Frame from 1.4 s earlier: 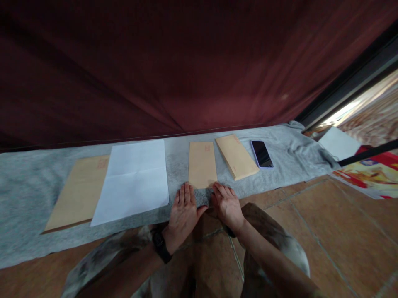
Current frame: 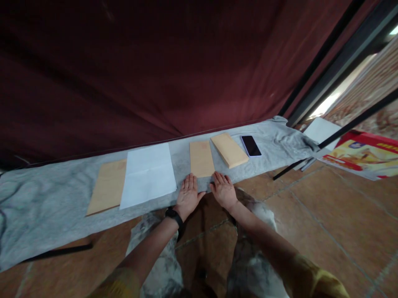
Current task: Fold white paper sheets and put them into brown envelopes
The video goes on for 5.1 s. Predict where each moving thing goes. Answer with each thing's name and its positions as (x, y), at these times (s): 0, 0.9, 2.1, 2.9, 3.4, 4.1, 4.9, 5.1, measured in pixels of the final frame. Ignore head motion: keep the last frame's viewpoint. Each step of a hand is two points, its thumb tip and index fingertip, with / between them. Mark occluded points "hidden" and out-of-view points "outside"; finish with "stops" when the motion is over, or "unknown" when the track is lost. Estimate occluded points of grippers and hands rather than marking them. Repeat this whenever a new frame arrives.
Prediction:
brown envelope: (201, 158) (199, 158) (201, 157) (201, 157) (201, 156) (210, 147) (230, 144) (229, 146)
left hand: (203, 192)/(196, 179) (202, 189)/(196, 178) (203, 185)/(198, 176) (193, 177)/(191, 171) (196, 174)/(194, 175) (204, 166)/(205, 170) (212, 176)/(212, 178) (211, 176)/(211, 179)
right hand: (211, 184)/(212, 175) (202, 185)/(199, 177) (215, 181)/(212, 174) (203, 187)/(201, 176) (202, 187)/(200, 176) (218, 162)/(215, 165) (237, 152)/(240, 160) (236, 152)/(241, 159)

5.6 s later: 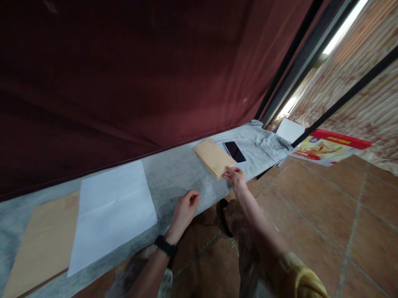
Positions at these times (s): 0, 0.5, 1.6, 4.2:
creased white paper sheet: (113, 210) (113, 210) (113, 210) (187, 190)
left hand: (200, 198)/(201, 200) (200, 199)/(201, 201) (164, 209)/(153, 197) (164, 190)/(155, 182)
right hand: (224, 165)/(230, 170) (225, 167)/(229, 172) (199, 177)/(203, 178) (201, 178)/(201, 178)

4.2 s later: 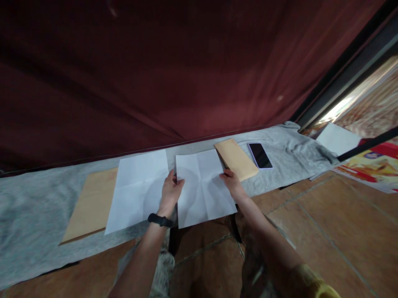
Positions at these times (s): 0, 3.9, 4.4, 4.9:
creased white paper sheet: (203, 185) (198, 182) (199, 169) (198, 168)
left hand: (182, 180)/(175, 171) (175, 182)/(175, 176) (180, 184)/(179, 186) (181, 180)/(178, 189)
right hand: (219, 176)/(219, 176) (220, 188)/(213, 183) (220, 176)/(220, 181) (218, 175)/(220, 163)

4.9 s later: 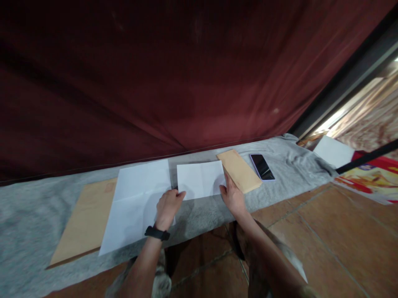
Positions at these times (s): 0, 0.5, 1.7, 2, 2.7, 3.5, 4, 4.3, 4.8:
left hand: (184, 192)/(182, 202) (184, 193)/(180, 199) (204, 193)/(202, 178) (200, 190)/(200, 176) (192, 183)/(185, 174) (197, 181)/(194, 170) (194, 182)/(194, 172) (194, 182)/(193, 172) (188, 184)/(183, 174)
right hand: (222, 187)/(224, 174) (222, 187)/(223, 178) (199, 184)/(195, 176) (198, 181)/(196, 174) (210, 184)/(210, 173) (210, 182)/(210, 173) (199, 182)/(197, 174) (200, 182)/(201, 173) (211, 183)/(213, 171)

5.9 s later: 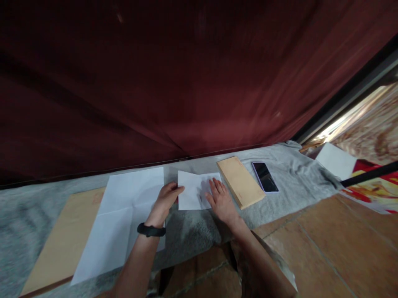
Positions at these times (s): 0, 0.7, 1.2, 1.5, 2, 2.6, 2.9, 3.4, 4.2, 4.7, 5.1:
creased white paper sheet: (199, 190) (206, 181) (200, 190) (197, 195) stops
left hand: (187, 187)/(183, 188) (183, 182)/(181, 180) unknown
right hand: (207, 196)/(209, 181) (220, 184)/(207, 179) (199, 210)/(189, 227) (201, 203)/(194, 194) (204, 204)/(198, 193) (205, 206)/(204, 191) (208, 204)/(209, 189) (212, 204)/(214, 188) (199, 197)/(193, 189) (202, 194)/(195, 186) (202, 189)/(194, 182)

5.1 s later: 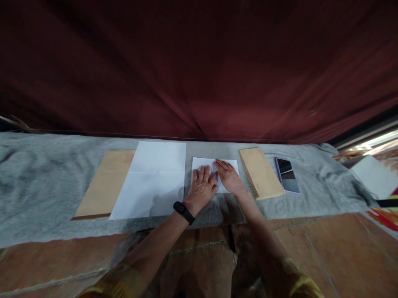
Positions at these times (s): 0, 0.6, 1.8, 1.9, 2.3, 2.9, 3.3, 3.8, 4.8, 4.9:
left hand: (216, 186)/(216, 173) (214, 186)/(216, 173) (223, 182)/(221, 168) (223, 182)/(220, 168) (218, 181)/(215, 166) (215, 180)/(212, 167) (212, 179)/(210, 166) (207, 177)/(203, 164) (220, 181)/(220, 169) (219, 180)/(220, 168)
right hand: (220, 171)/(213, 164) (221, 180)/(217, 170) (227, 184)/(226, 172) (227, 184)/(227, 172) (230, 184)/(228, 173) (226, 182)/(222, 171) (220, 184)/(216, 174) (223, 186)/(221, 174) stops

